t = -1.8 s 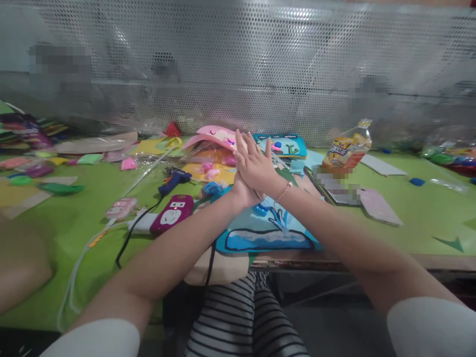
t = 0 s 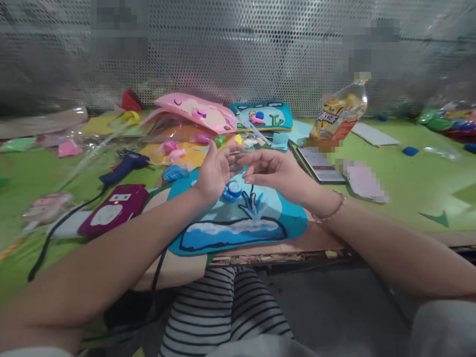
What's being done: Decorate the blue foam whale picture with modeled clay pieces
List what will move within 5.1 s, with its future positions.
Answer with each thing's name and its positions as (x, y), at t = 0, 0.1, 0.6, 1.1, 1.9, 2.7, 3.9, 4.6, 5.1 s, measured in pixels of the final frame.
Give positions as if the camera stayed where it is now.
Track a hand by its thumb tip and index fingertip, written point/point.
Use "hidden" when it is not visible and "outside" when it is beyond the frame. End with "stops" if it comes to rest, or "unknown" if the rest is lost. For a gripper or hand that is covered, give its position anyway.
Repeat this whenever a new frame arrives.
left hand: (209, 132)/(243, 149) (215, 135)/(246, 150) (253, 190)/(255, 187) (262, 198)/(262, 201) (257, 203)/(257, 205) (255, 202)/(256, 205) (246, 197)/(253, 207) (248, 201)/(256, 210) (246, 195)/(252, 204)
right hand: (245, 182)/(241, 165) (245, 183)/(242, 166) (256, 175)/(253, 159) (258, 174)/(254, 157) (257, 172)/(253, 158) (257, 173)/(253, 159) (257, 171)/(253, 157) (256, 171)/(254, 157) (256, 173)/(255, 161)

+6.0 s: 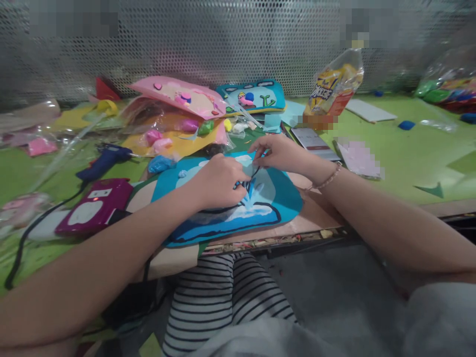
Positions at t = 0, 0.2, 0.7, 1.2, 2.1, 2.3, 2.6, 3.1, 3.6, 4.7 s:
thin black clay strip: (255, 174) (256, 173) (255, 176) (255, 177) (252, 182) stops
right hand: (256, 164)/(249, 157) (257, 165)/(251, 158) (258, 167)/(250, 163) (259, 169)/(250, 167) (265, 174)/(255, 177) (266, 175)/(255, 179) (266, 176)/(257, 180) (266, 176)/(256, 179) stops

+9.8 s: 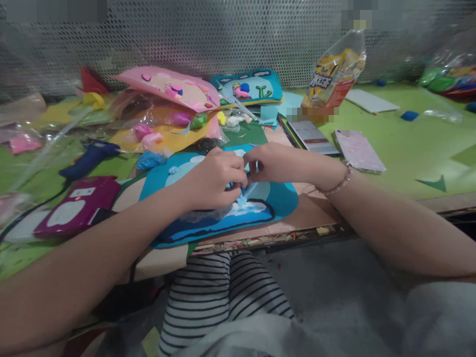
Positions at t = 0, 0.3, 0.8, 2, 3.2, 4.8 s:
thin black clay strip: (248, 182) (247, 183) (248, 182) (244, 181) (246, 182) (237, 185)
left hand: (240, 184)/(241, 192) (239, 186)/(241, 194) (238, 188)/(240, 196) (233, 174)/(238, 179) (237, 185)/(232, 187) unknown
right hand: (249, 181)/(246, 176) (249, 181)/(246, 177) (246, 182)/(246, 176) (246, 184)/(242, 175) (267, 173)/(266, 181) (259, 181)/(256, 188)

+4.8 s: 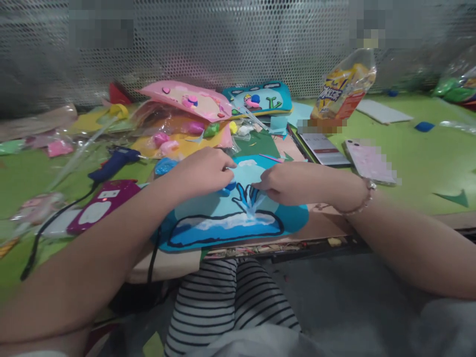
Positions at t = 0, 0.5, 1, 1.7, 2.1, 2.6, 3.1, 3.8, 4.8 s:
black clay lump in plastic wrap: (219, 155) (219, 155) (219, 155) (219, 155) (219, 155) (225, 153) (225, 147) (231, 148) (239, 158)
right hand: (270, 189)/(266, 195) (267, 195)/(272, 200) (265, 171)/(253, 177) (265, 158)/(254, 159) (263, 170)/(256, 174) unknown

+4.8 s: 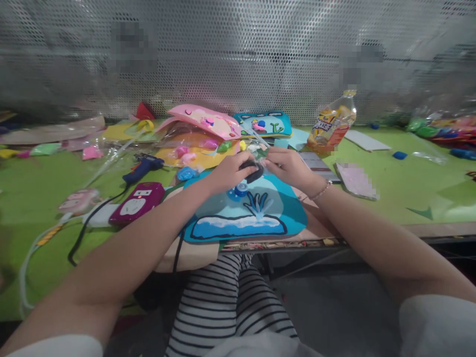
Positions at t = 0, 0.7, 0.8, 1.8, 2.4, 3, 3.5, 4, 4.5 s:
black clay lump in plastic wrap: (252, 170) (230, 150) (230, 163) (231, 159) (232, 160) (236, 159) (241, 162) stops
left hand: (254, 169)/(254, 168) (225, 155)/(229, 151) (223, 164)/(228, 154) (232, 160)/(229, 153) (235, 160)/(232, 154) (238, 161)/(236, 153) (243, 164)/(243, 157) stops
right hand: (262, 162)/(275, 172) (275, 133)/(281, 153) (271, 140)/(283, 162) (257, 163)/(268, 168) (256, 165)/(271, 176) (251, 187)/(265, 195) (249, 203)/(271, 202) stops

